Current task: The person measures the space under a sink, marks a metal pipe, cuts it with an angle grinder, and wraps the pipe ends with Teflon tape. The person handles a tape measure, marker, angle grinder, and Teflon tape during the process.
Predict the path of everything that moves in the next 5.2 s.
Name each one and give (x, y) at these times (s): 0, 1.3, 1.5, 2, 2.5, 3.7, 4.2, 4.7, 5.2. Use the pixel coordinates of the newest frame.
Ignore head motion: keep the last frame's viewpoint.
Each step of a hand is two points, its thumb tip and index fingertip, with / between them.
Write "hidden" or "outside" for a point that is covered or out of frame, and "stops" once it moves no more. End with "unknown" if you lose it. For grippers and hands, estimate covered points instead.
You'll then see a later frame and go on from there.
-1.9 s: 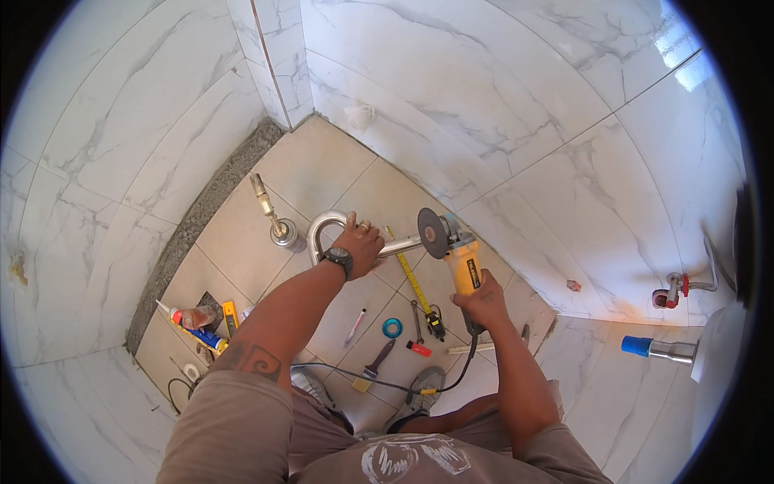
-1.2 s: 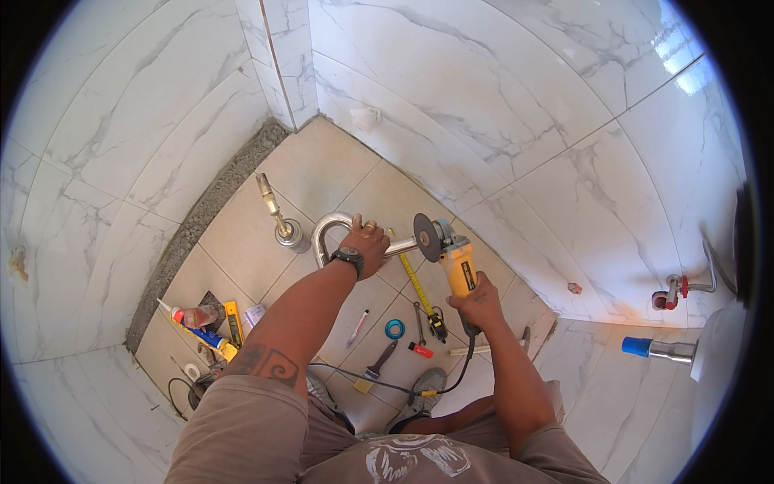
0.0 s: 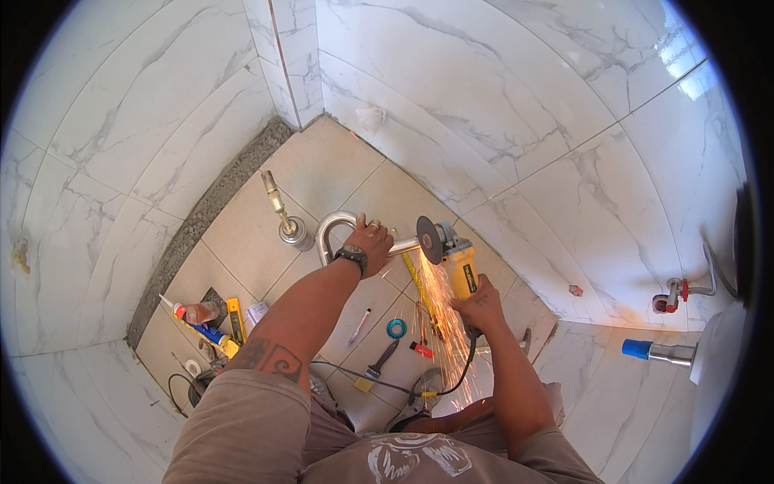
yellow angle grinder: (460, 269) (463, 269) (462, 268) (460, 266) (461, 279) (459, 290) (459, 278) (457, 279) (484, 287)
curved chrome P-trap pipe: (348, 221) (347, 223) (347, 223) (347, 222) (348, 221) (347, 225) (348, 222) (348, 222) (343, 256)
left hand: (392, 258)/(383, 242) (392, 256)/(385, 242) (392, 256)/(386, 241) (393, 256)/(385, 243) (393, 255)/(386, 240) (393, 261)/(385, 244) (393, 257)/(386, 241) (393, 258)/(386, 241) (386, 279)/(377, 262)
right hand: (452, 303)/(471, 289) (457, 304)/(476, 288) (456, 303)/(477, 287) (455, 301)/(475, 286) (457, 312)/(475, 297) (454, 320)/(474, 306) (453, 310)/(473, 296) (453, 311)/(473, 298) (467, 317)/(484, 311)

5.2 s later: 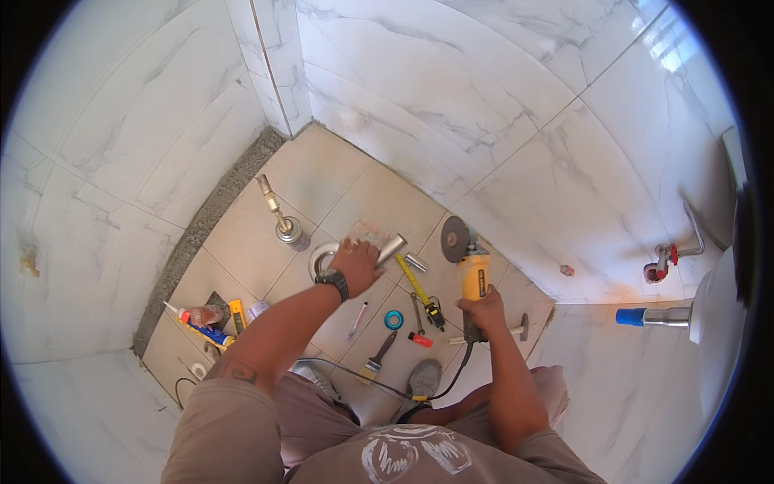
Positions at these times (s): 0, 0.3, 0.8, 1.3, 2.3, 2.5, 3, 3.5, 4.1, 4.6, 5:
yellow angle grinder: (474, 272) (473, 274) (476, 261) (467, 281) (453, 338) (434, 338) (68, 186) (107, 346) (182, 346) (183, 338) (184, 338)
curved chrome P-trap pipe: (337, 252) (304, 300) (313, 298) stops
left hand: (379, 270)/(369, 256) (342, 309)/(333, 296) (419, 361)/(423, 325) (404, 360)/(395, 336) (444, 397)/(448, 355) (445, 383)/(433, 345) (148, 268)/(115, 241) (149, 361)/(144, 357) (214, 353)/(212, 362) (210, 338)/(207, 352) (210, 340)/(206, 355)
right hand: (460, 302)/(477, 296) (455, 304)/(468, 296) (447, 274)/(452, 272) (431, 307)/(435, 297) (417, 357)/(413, 322) (409, 368)/(412, 324) (439, 339)/(453, 293) (457, 344)/(469, 319) (462, 350)/(474, 330) (449, 360)/(463, 336) (446, 361)/(460, 338)

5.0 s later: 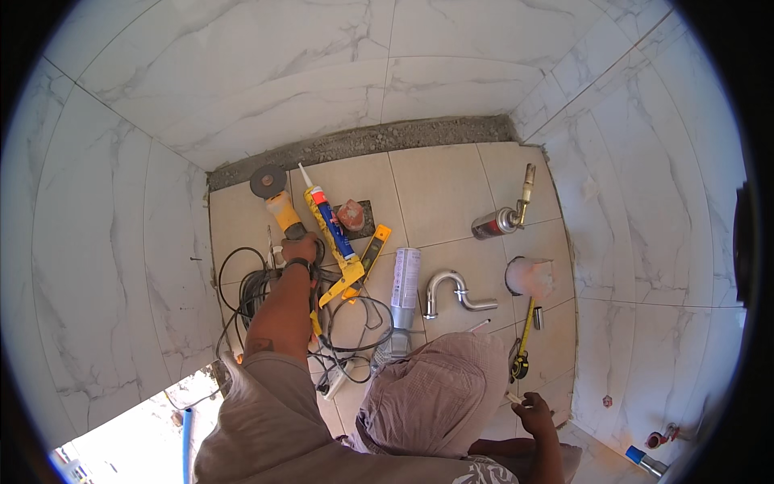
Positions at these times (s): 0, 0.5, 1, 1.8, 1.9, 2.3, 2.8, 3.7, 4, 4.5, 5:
curved chrome P-trap pipe: (458, 282) (458, 282) (458, 282) (458, 282) (458, 282) (458, 282) (464, 302) (488, 321) (498, 320) (493, 323) (488, 323)
blue Teflon tape roll: (493, 349) (493, 349) (493, 349) (493, 349) (493, 349) (493, 349) (493, 347) (479, 347) (479, 357) (474, 357) (484, 358)
left hand: (313, 236)/(288, 243) (307, 234)/(280, 236) (323, 238)/(294, 226) unknown
right hand: (514, 408)/(528, 397) (511, 413)/(527, 400) (509, 410)/(523, 399) (561, 409)/(563, 393) (558, 405)/(561, 390) (534, 375)/(532, 365) (487, 357)/(493, 352) (481, 348)/(484, 343) (479, 361)/(484, 353) (474, 361)/(477, 345) (481, 366)/(482, 364)

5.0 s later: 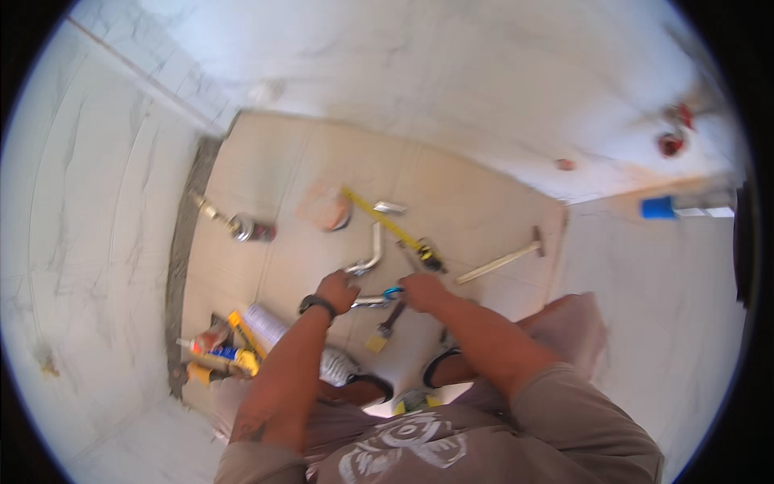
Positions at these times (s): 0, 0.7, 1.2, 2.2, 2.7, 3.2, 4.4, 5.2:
curved chrome P-trap pipe: (362, 267) (397, 332) stops
blue Teflon tape roll: (393, 292) (410, 371) (497, 349) (462, 274) (424, 281) (429, 285) (457, 304) (462, 298)
left hand: (357, 288)/(349, 277) (415, 400)/(409, 375) (496, 372)/(485, 305) (463, 285)/(460, 246) (430, 296)/(423, 262) (435, 302)/(427, 263) (443, 329)/(448, 251) (451, 319)/(472, 268)
right hand: (401, 297)/(405, 292) (417, 365)/(428, 341) (507, 345)/(511, 324) (607, 204)/(613, 211) (619, 188)/(628, 184) (620, 187)/(628, 183) (476, 302)/(480, 284) (482, 294)/(463, 282)

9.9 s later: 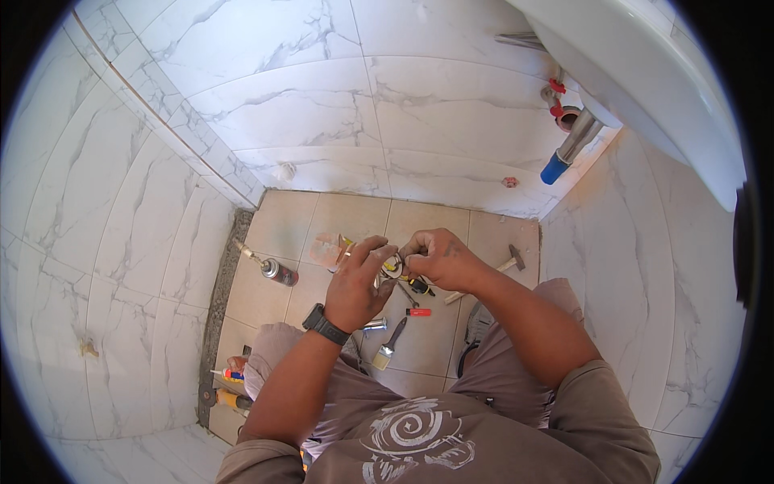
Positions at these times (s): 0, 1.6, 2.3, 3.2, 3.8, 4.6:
left hand: (389, 283)/(394, 247) (390, 274)/(390, 265) (390, 270)/(388, 270) (392, 276)/(390, 269) (386, 269)/(381, 265) (388, 266)/(381, 266)

